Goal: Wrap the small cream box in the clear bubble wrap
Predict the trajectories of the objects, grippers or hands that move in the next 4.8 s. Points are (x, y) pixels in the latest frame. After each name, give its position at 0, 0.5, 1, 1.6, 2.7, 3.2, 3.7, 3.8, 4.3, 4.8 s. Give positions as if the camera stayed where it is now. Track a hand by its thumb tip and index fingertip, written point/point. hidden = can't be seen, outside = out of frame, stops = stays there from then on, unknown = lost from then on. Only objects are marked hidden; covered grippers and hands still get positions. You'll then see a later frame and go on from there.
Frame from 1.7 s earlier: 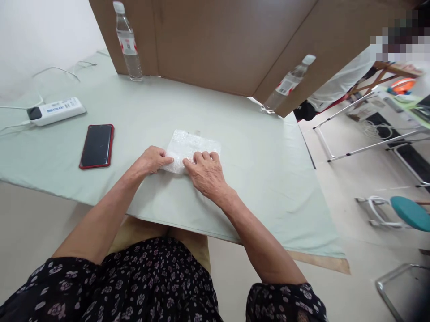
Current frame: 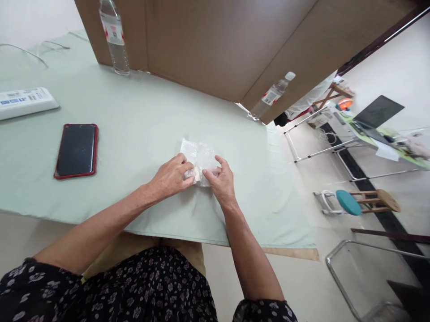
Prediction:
clear bubble wrap sheet: (198, 161) (191, 155) (189, 154) (190, 157) (194, 166) (192, 172) (189, 172) (190, 171) stops
left hand: (191, 176)/(191, 172) (192, 176)/(193, 173) (187, 172)/(189, 165) (191, 174)/(195, 166) (190, 173)/(187, 157) (189, 175)/(189, 166) (192, 176)/(190, 167) (192, 176)/(188, 168) (192, 175)/(192, 164) (192, 172)/(191, 160)
right hand: (203, 169)/(213, 156) (195, 167)/(201, 154) (193, 178)/(189, 156) (201, 163)/(194, 150) (193, 167)/(193, 168) (192, 176)/(190, 166) (198, 167)/(196, 168) (202, 168)/(202, 163) (189, 180)/(189, 165) (187, 176)/(194, 153)

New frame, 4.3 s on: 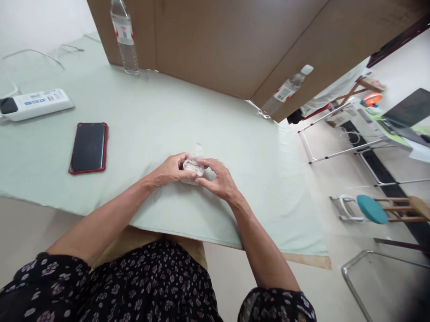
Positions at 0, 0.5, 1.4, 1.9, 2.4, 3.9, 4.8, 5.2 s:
clear bubble wrap sheet: (193, 167) (194, 167) (195, 170) (193, 168) (193, 167) (194, 167) (198, 172) (204, 174)
small cream box: (193, 170) (194, 170) (195, 173) (193, 170) (193, 168) (193, 167) (197, 174) (196, 182)
left hand: (197, 175)/(197, 163) (198, 171)/(197, 160) (195, 167)/(196, 165) (194, 160)/(195, 165) (190, 163)/(190, 155) (186, 166)/(188, 152) (193, 180)/(200, 152) (197, 182)/(200, 158)
right hand: (194, 179)/(195, 164) (192, 176)/(201, 152) (200, 160)/(198, 163) (194, 173)/(193, 167) (192, 174)/(192, 165) (201, 170)/(198, 166) (210, 163)/(206, 164) (225, 154)/(218, 153)

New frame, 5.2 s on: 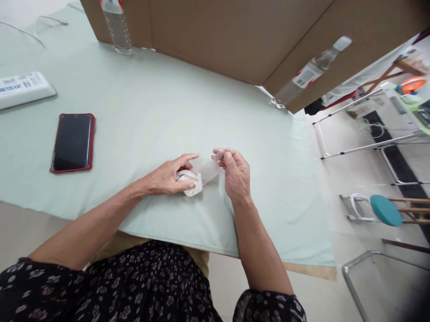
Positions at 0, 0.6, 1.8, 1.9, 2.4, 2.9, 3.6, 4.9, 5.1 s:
clear bubble wrap sheet: (201, 174) (209, 162) (204, 149) (203, 151) (203, 159) (196, 168) (198, 161) stops
small cream box: (191, 183) (196, 174) (203, 169) (201, 166) (202, 167) (214, 159) (255, 160) (200, 167) (200, 166)
left hand: (193, 184)/(198, 155) (197, 185)/(200, 148) (173, 149)/(172, 152) (170, 148)/(170, 146) (188, 167)/(195, 156) (190, 185)/(197, 160) (190, 185)/(195, 155) (183, 183)/(194, 152) (183, 183)/(195, 154)
right hand: (227, 152)/(219, 151) (225, 148)/(228, 148) (229, 153)/(231, 148) (234, 152)/(238, 146) (211, 188)/(205, 187) (212, 165)/(215, 149) (199, 187)/(205, 153) (196, 176)/(199, 159) (196, 173)/(200, 158)

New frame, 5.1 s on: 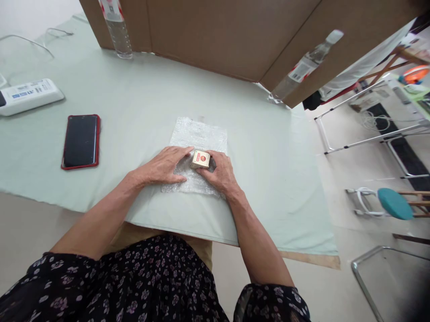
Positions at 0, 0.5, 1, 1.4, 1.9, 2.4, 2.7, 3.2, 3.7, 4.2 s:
clear bubble wrap sheet: (196, 156) (196, 154) (197, 150) (200, 144) (200, 147) (200, 149) (199, 150) (197, 145) stops
left hand: (185, 177)/(195, 149) (184, 177)/(194, 149) (191, 176)/(193, 159) (197, 156)/(193, 158) (197, 156)/(192, 158) (196, 157)/(191, 159) (195, 157)/(190, 159) (196, 156)/(192, 158) (175, 156)/(175, 146) (181, 154)/(173, 154)
right hand: (197, 168)/(201, 153) (199, 169)/(204, 146) (207, 178)/(202, 178) (210, 158)/(212, 162) (208, 159)/(211, 163) (223, 153)/(223, 154) (217, 161)/(222, 148) (202, 167)/(200, 161) (197, 167)/(192, 159) (198, 165)/(192, 159)

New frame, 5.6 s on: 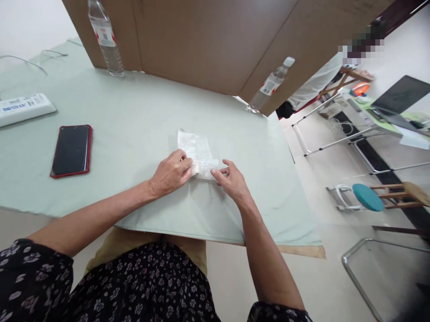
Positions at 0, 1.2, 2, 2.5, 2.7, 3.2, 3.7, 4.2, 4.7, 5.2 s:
clear bubble wrap sheet: (198, 156) (191, 150) (189, 148) (191, 154) (191, 152) (190, 154) (193, 151) (195, 160) (189, 173) (192, 170)
left hand: (189, 165)/(190, 166) (190, 167)/(193, 167) (190, 166)/(193, 154) (190, 168)/(189, 167) (190, 167)/(195, 154) (190, 169)/(195, 162) (190, 168)/(193, 163) (191, 168)/(191, 153) (186, 174)/(190, 166) (193, 170)/(187, 170)
right hand: (211, 169)/(221, 160) (196, 160)/(201, 145) (197, 174)/(187, 145) (202, 154)/(204, 146) (195, 154)/(195, 150) (197, 146)/(201, 143) (191, 141)/(197, 143) (194, 161)/(196, 162) (193, 178)/(190, 172) (196, 168)/(193, 162)

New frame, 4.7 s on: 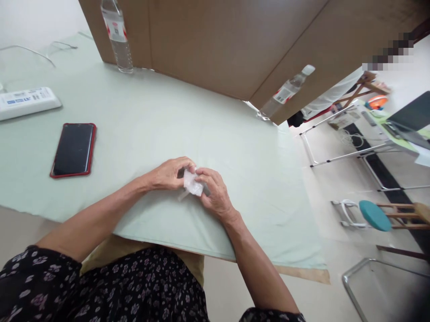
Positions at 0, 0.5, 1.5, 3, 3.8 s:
left hand: (189, 183)/(194, 175) (197, 181)/(191, 179) (193, 180)/(197, 167) (196, 178)/(199, 172) (189, 172)/(194, 167)
right hand: (196, 188)/(193, 181) (201, 179)/(198, 171) (194, 187)/(198, 173) (200, 173)/(196, 174) (190, 184)/(188, 171)

